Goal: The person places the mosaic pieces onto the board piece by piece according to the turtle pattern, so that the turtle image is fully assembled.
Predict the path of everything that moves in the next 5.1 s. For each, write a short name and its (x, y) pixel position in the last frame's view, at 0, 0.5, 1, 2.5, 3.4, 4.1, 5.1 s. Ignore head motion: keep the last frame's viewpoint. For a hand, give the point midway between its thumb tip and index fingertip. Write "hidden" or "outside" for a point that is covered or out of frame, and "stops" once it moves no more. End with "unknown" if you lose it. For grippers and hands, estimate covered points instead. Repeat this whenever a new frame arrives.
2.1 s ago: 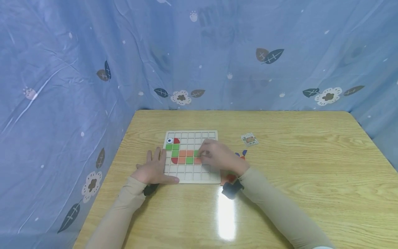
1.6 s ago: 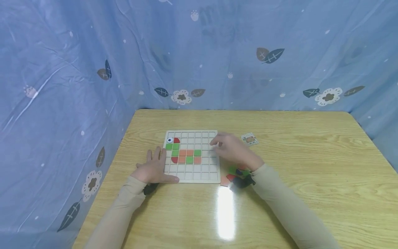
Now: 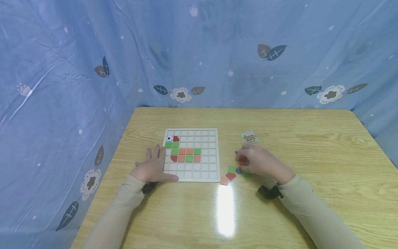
orange square tile: (243, 162) (242, 163) (242, 162) (217, 152) (207, 149) (206, 151) (205, 152)
right hand: (241, 167) (241, 168) (240, 167) (213, 156) (205, 153) (206, 155) (219, 163)

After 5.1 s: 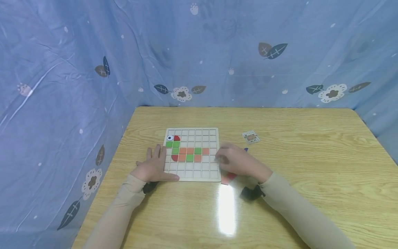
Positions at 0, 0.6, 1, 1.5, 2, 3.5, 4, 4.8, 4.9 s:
green square tile: hidden (234, 164) (235, 164) (234, 164) (234, 166) (208, 157) stops
right hand: (219, 163) (230, 168) (230, 168) (232, 168) (234, 170) (204, 161) (207, 161) (210, 160) (212, 160)

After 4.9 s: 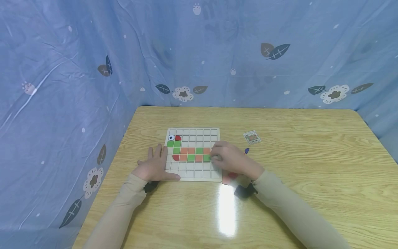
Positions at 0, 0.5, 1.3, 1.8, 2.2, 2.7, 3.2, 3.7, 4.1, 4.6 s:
green square tile: hidden hidden (249, 173) (249, 173) (249, 173) (238, 165) (222, 152) (206, 144) (195, 143) (194, 142)
right hand: (213, 160) (227, 166) (248, 176) (249, 177) (247, 178) (235, 169) (220, 157) (203, 149) (193, 148) (191, 148)

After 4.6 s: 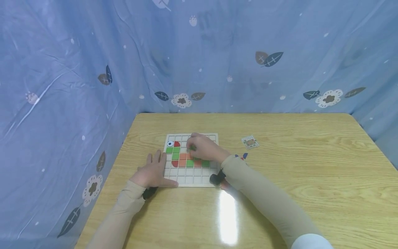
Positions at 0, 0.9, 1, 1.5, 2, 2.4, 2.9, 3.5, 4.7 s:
right hand: (190, 153) (189, 153) (190, 153) (192, 153) (198, 157) (205, 162) (216, 175) (223, 189) (224, 186)

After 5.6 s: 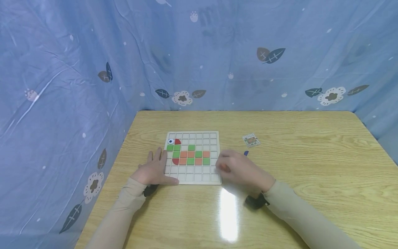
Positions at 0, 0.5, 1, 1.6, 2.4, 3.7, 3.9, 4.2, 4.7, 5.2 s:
orange square tile: (224, 167) (216, 158) (207, 147) (200, 144) (201, 146) stops
right hand: (221, 173) (213, 162) (204, 153) (197, 149) (199, 151) (215, 151) (222, 153) (230, 157) (238, 163) (241, 164)

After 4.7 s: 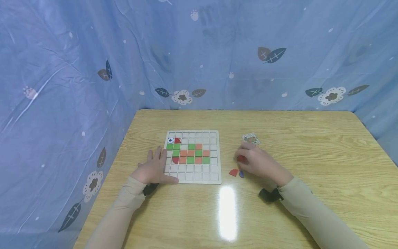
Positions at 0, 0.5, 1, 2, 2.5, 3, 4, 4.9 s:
red quarter-circle tile: (241, 158) (243, 160) (243, 159) (212, 149) (192, 148) (184, 145) stops
right hand: (238, 162) (241, 164) (241, 164) (211, 153) (193, 150) (183, 149) (184, 149) (203, 152)

